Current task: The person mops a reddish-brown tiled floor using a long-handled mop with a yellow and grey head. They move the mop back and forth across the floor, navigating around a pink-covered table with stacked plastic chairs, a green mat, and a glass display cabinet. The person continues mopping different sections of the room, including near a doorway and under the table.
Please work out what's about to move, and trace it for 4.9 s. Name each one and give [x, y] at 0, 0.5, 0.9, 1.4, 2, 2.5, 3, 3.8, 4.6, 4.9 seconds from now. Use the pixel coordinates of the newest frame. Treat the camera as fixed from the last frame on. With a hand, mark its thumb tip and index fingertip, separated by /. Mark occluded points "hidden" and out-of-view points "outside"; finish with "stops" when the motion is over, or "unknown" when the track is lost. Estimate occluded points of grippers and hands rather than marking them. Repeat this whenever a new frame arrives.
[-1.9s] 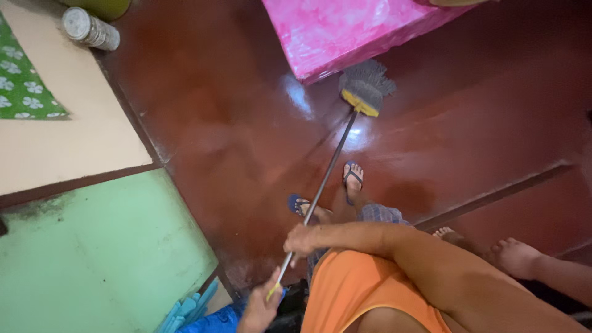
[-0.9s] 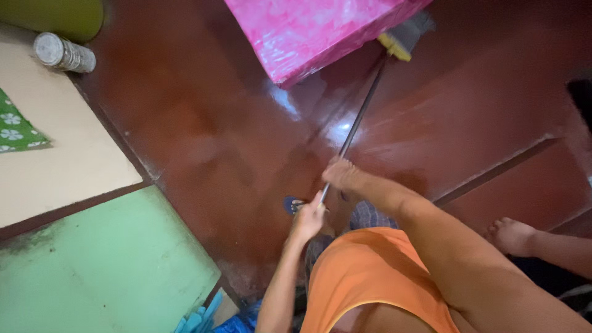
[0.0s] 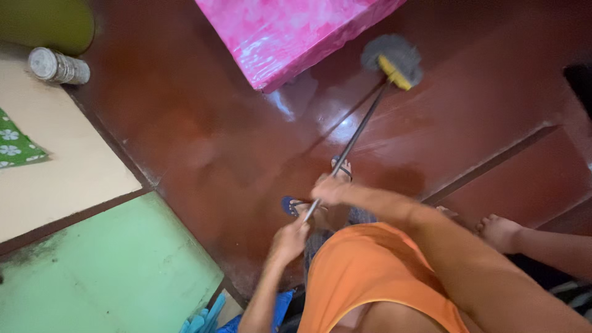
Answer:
long-handled mop with yellow and grey head: [357, 134] [371, 116] [295, 181] [253, 188] [238, 139] [279, 198] [312, 170] [313, 144] [406, 110] [453, 78]
left hand: [306, 226]/[306, 211] [324, 206]/[323, 189] [261, 315]/[259, 297] [290, 303]/[282, 289] [258, 224]/[251, 212] outside/[270, 326] [280, 299]/[276, 283] [284, 270]/[280, 252] [333, 190]/[333, 174] [389, 149]/[390, 135]
right hand: [327, 203]/[326, 202] [342, 168]/[346, 167] [287, 259]/[289, 255] [284, 255]/[284, 253] [264, 205]/[251, 191] [287, 299]/[285, 284] [301, 241]/[302, 237] [304, 219]/[305, 215] [347, 171]/[346, 159] [390, 138]/[388, 133]

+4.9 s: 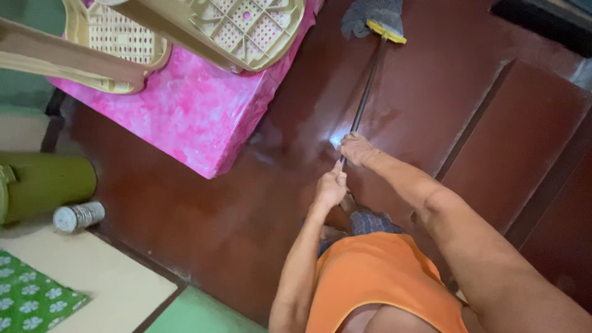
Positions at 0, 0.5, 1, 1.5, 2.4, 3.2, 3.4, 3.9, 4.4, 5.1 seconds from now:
long-handled mop with yellow and grey head: [367, 91] [318, 160] [322, 140] [351, 9] [336, 119] [326, 97] [323, 98] [350, 173] [331, 161] [303, 135]
left hand: [343, 175]/[340, 161] [286, 274]/[282, 256] [298, 250]/[294, 235] [345, 106]/[339, 99] [352, 249]/[342, 237] [367, 181]/[356, 174] [374, 192]/[362, 185] [463, 281]/[446, 273] [455, 220]/[448, 217] [419, 173]/[410, 169]
right hand: [348, 160]/[344, 156] [301, 248]/[299, 243] [310, 223]/[310, 221] [347, 90]/[348, 90] [353, 222]/[353, 217] [358, 158]/[359, 154] [364, 167]/[364, 160] [426, 236]/[422, 231] [420, 187]/[417, 187] [387, 152]/[386, 152]

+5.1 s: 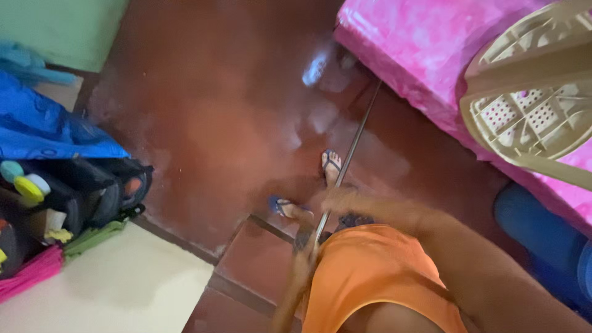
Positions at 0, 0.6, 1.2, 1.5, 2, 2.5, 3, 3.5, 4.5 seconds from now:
long-handled mop with yellow and grey head: [359, 131] [344, 140] [276, 213] [284, 168] [296, 118] [274, 213] [327, 169] [387, 122] [349, 171]
left hand: [315, 248]/[317, 238] [298, 244]/[299, 231] outside/[261, 330] [276, 296]/[272, 284] [291, 229]/[285, 214] outside/[227, 328] [246, 274]/[251, 255] [331, 197]/[331, 181] [216, 203]/[229, 187]
right hand: [330, 213]/[329, 212] [322, 202]/[324, 201] [277, 312]/[277, 309] [297, 247]/[292, 243] [304, 187]/[304, 182] [243, 325]/[249, 306] [279, 237]/[279, 234] [346, 174]/[346, 159] [261, 191]/[268, 186]

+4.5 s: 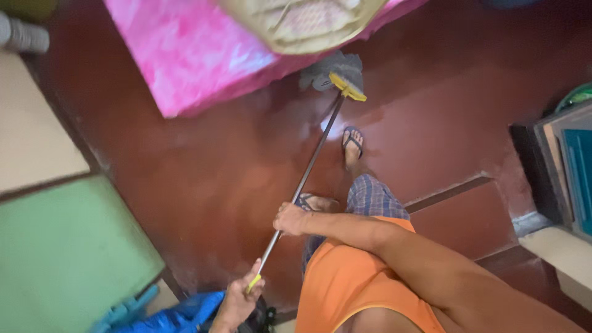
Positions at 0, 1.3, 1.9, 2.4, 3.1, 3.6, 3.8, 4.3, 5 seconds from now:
long-handled mop with yellow and grey head: [316, 153] [397, 57] [324, 132] [432, 65] [362, 110] [348, 124] [400, 102] [510, 60] [428, 86]
left hand: [260, 282]/[257, 262] [340, 150]/[339, 136] [224, 234]/[229, 217] [357, 137]/[362, 122] [270, 197]/[274, 184] [243, 203]/[249, 186] [309, 164]/[313, 150] [429, 111]/[429, 99] [320, 150]/[324, 140]
right hand: [285, 236]/[285, 228] [354, 138]/[351, 130] [251, 223]/[254, 209] [356, 127]/[358, 124] [296, 174]/[297, 174] [262, 192]/[270, 183] [311, 157]/[314, 152] [424, 101]/[423, 98] [333, 150]/[337, 141]

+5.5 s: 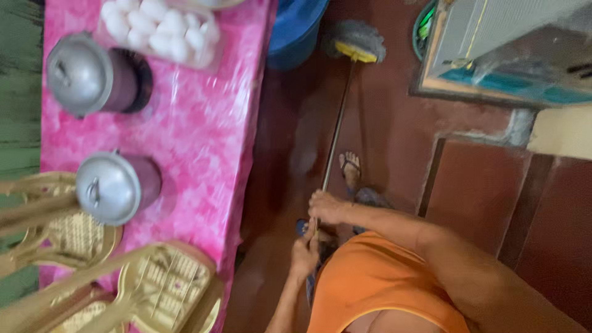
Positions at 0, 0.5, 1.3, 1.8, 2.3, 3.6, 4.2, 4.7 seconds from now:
long-handled mop with yellow and grey head: [339, 123] [370, 38] [330, 184] [356, 113] [374, 74] [338, 103] [330, 141] [307, 266]
left hand: [317, 236]/[314, 220] [348, 125]/[345, 114] [296, 321]/[295, 303] [321, 219]/[319, 205] [345, 165]/[343, 152] [336, 203]/[332, 192] [328, 251]/[322, 236] outside
right hand: [318, 220]/[319, 218] [349, 115]/[344, 111] [309, 292]/[311, 287] [322, 203]/[324, 201] [351, 149]/[350, 147] [338, 184]/[336, 179] [337, 208]/[336, 206] outside

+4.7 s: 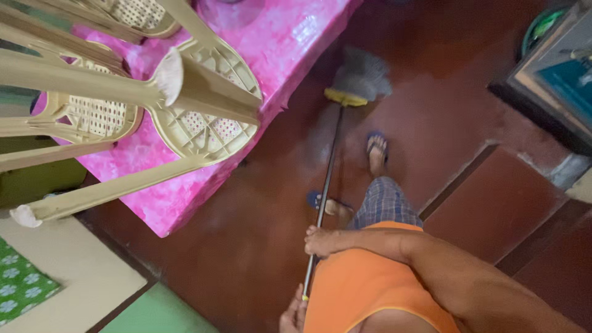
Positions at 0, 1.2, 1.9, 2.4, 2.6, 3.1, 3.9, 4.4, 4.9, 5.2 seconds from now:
long-handled mop with yellow and grey head: [329, 170] [338, 165] [370, 143] [474, 75] [481, 67] [427, 101] [381, 136] [485, 70] [432, 67] [432, 58]
left hand: [304, 298]/[301, 283] [286, 280]/[287, 262] [278, 229]/[288, 210] [395, 145]/[399, 133] [407, 135]/[409, 123] [354, 175]/[358, 163] [306, 214]/[308, 201] [410, 139]/[411, 128] [351, 140]/[354, 130] [359, 139]/[358, 128]
right hand: [320, 252]/[320, 250] [309, 250]/[310, 236] [304, 208]/[310, 196] [389, 138]/[391, 129] [401, 126]/[406, 122] [360, 163]/[362, 160] [321, 199]/[321, 192] [414, 127]/[411, 117] [356, 135]/[359, 136] [357, 137]/[360, 137]

